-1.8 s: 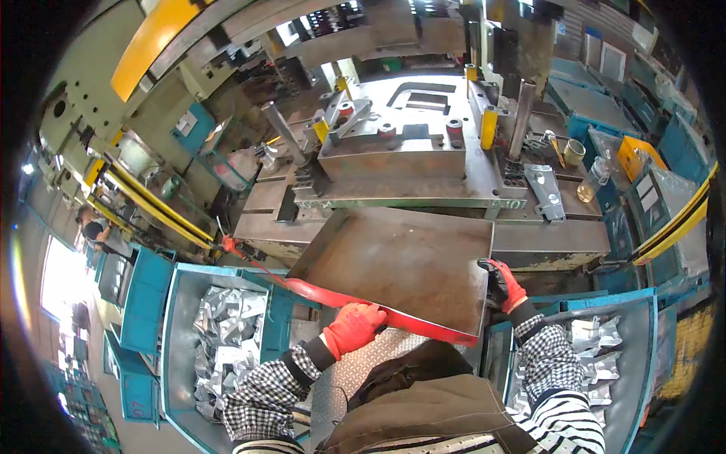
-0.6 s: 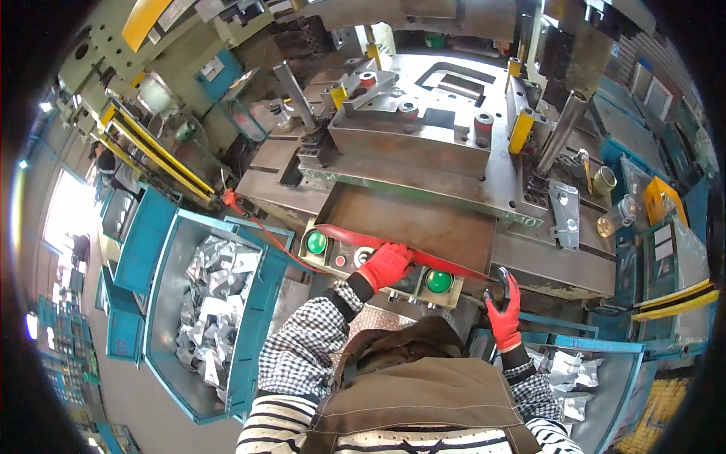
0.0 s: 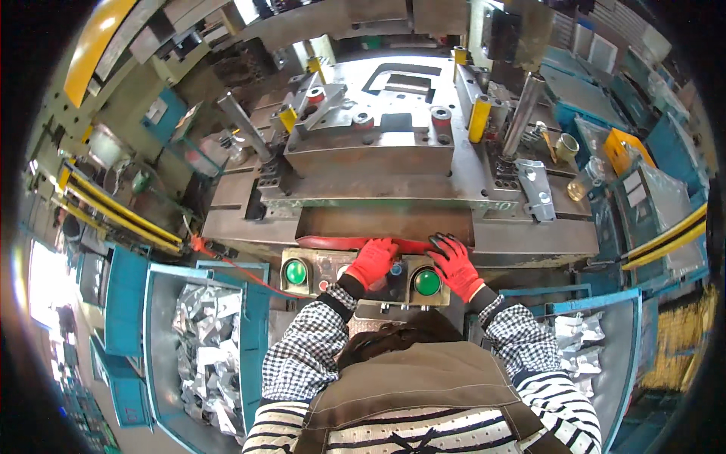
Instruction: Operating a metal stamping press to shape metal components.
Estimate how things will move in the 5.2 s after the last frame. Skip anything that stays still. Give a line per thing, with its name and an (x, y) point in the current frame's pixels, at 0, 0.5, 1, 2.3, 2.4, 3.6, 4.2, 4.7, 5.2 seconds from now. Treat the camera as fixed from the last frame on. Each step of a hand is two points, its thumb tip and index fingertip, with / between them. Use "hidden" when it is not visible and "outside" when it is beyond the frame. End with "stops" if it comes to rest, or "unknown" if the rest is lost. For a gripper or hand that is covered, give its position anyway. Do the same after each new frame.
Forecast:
left hand: (396, 259)/(397, 248) (400, 234)/(400, 222) (395, 241)/(399, 237) (394, 275)/(387, 267) (394, 274)/(388, 266) (304, 255)/(286, 256) (322, 269)/(297, 257) (308, 267)/(282, 251) (296, 277)/(273, 256)
right hand: (437, 268)/(430, 251) (453, 307)/(457, 286) (473, 314)/(482, 297) (425, 290)/(434, 280) (425, 290)/(435, 281) (488, 289)/(496, 280) (459, 263)/(468, 261) (489, 255)/(496, 253) (540, 210)/(553, 217)

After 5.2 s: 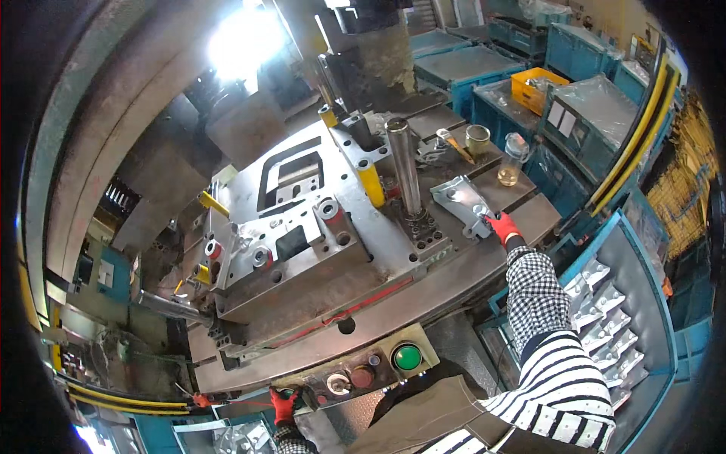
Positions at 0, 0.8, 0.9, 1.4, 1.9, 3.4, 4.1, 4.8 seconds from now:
stamped metal bracket: (463, 204) (463, 208) (467, 207) (478, 203) (424, 278) (274, 231) (274, 231) hidden
left hand: (300, 391)/(271, 381) (299, 394)/(272, 385) (300, 393)/(273, 383) (304, 389)/(274, 382) (309, 388)/(277, 384) (304, 396)/(292, 390) stops
right hand: (489, 215)/(504, 211) (483, 222)/(496, 213) (483, 225)/(499, 213) (511, 206)/(511, 198) (471, 265)/(461, 241) (316, 324)/(315, 306) (425, 350)/(438, 323) (423, 347)/(429, 323)

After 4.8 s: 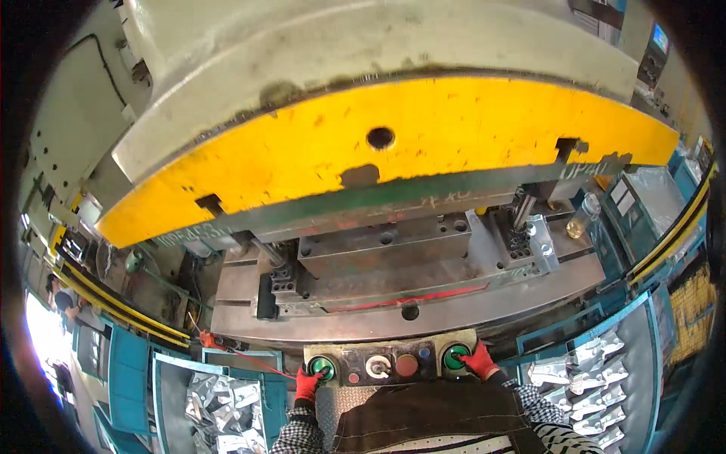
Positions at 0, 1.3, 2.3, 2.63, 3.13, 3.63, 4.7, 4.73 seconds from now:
stamped metal bracket: hidden (377, 193) (374, 336) (366, 340) (367, 338) stops
stamped metal bracket: (542, 243) (542, 243) (544, 245) (536, 236) (540, 230) (528, 233) (416, 216) (405, 206)
left hand: (323, 371)/(307, 363) (331, 180)/(325, 167) (346, 343)/(341, 333) (328, 352)/(325, 347) (334, 351)/(328, 341) (332, 353)/(324, 343) (338, 355)/(329, 345) (338, 354)/(329, 344)
right hand: (458, 357)/(469, 337) (556, 304)/(558, 305) (573, 260)/(573, 261) (534, 262)/(551, 249) (535, 253)/(555, 246) (527, 261)/(544, 238) (477, 213)/(465, 199) (468, 200)/(457, 183)

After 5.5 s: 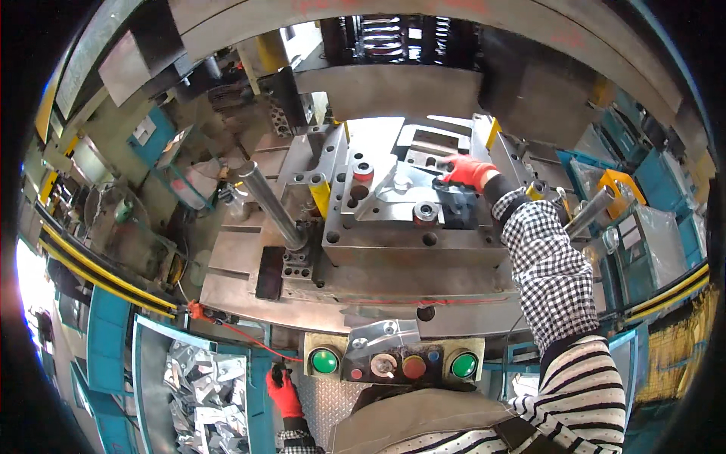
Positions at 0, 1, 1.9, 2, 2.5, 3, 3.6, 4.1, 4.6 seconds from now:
stamped metal bracket: (411, 191) (433, 194) (433, 194) (433, 194) (433, 194) (427, 189) (366, 295) (383, 336) (385, 332)
stamped metal bracket: (567, 279) (567, 279) (567, 279) (567, 279) (567, 279) (558, 276) (556, 276) (567, 274) (559, 326)
left hand: (285, 373)/(278, 366) (316, 357)/(305, 347) (301, 347)/(293, 340) (303, 352)/(293, 338) (298, 253)/(290, 240) (387, 173)/(380, 159) (281, 295)/(285, 272) (351, 348)/(343, 337) (352, 337)/(342, 328)
right hand: (438, 182)/(445, 163) (460, 366)/(481, 355) (456, 363)/(474, 357) (455, 363)/(474, 356) (564, 300)/(565, 300) (551, 288)/(557, 291) (564, 279)/(568, 279) (587, 288)/(581, 284) (586, 333)/(585, 319)

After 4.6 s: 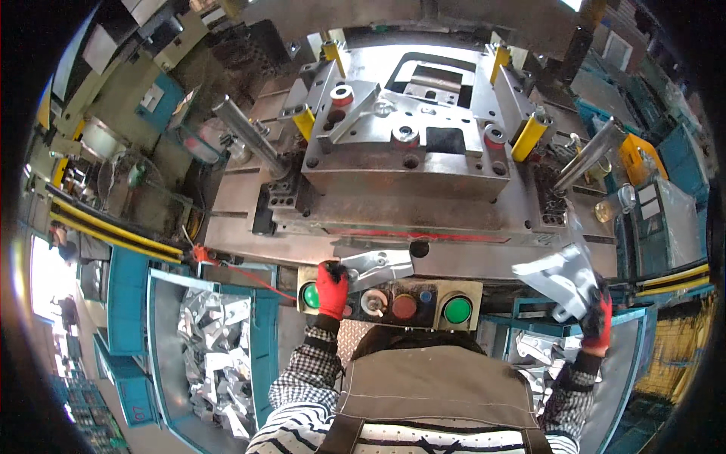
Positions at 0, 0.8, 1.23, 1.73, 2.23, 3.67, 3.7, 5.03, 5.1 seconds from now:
stamped metal bracket: (561, 278) (406, 119) (407, 115) (407, 115) (407, 115) (407, 115) (403, 112) (376, 269) (373, 271)
left hand: (343, 273)/(333, 263) (339, 276)/(330, 267) (334, 261)/(327, 243) (311, 295)/(304, 287) (310, 294)/(302, 284) (355, 109)/(343, 90) (361, 102)/(349, 83) (340, 282)/(332, 271) (336, 284)/(326, 273)
right hand: (593, 293)/(594, 278) (451, 112)/(455, 110) (441, 146)/(443, 128) (461, 319)/(477, 305) (455, 315)/(476, 311) (478, 314)/(485, 307) (485, 314)/(491, 308) (571, 225)/(577, 226) (572, 223)/(577, 224)

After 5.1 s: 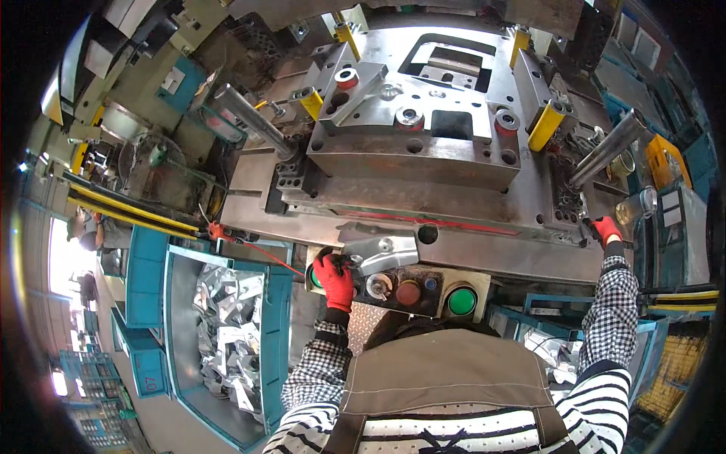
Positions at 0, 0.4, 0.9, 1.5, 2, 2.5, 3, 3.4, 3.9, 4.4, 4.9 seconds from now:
stamped metal bracket: (582, 216) (590, 215) (573, 312) (442, 84) (421, 101) (428, 99) (428, 99) (428, 99) (428, 99) (428, 99) (415, 89)
left hand: (343, 264)/(334, 252) (344, 254)/(340, 243) (348, 255)/(344, 241) (318, 273)/(306, 260) (292, 288)/(282, 280) (328, 273)/(315, 261) (320, 276)/(312, 264) (322, 273)/(313, 260) (320, 273)/(313, 262) (353, 104)/(339, 88) (352, 72)/(342, 56)
right hand: (590, 222)/(594, 224) (599, 216)/(598, 218) (601, 333)/(602, 325) (494, 70)/(494, 80) (455, 93)/(472, 78) (481, 305)/(499, 283) (459, 304)/(488, 292) (459, 304)/(486, 294) (458, 303)/(485, 293) (474, 302)/(488, 294) (555, 289)/(560, 285)

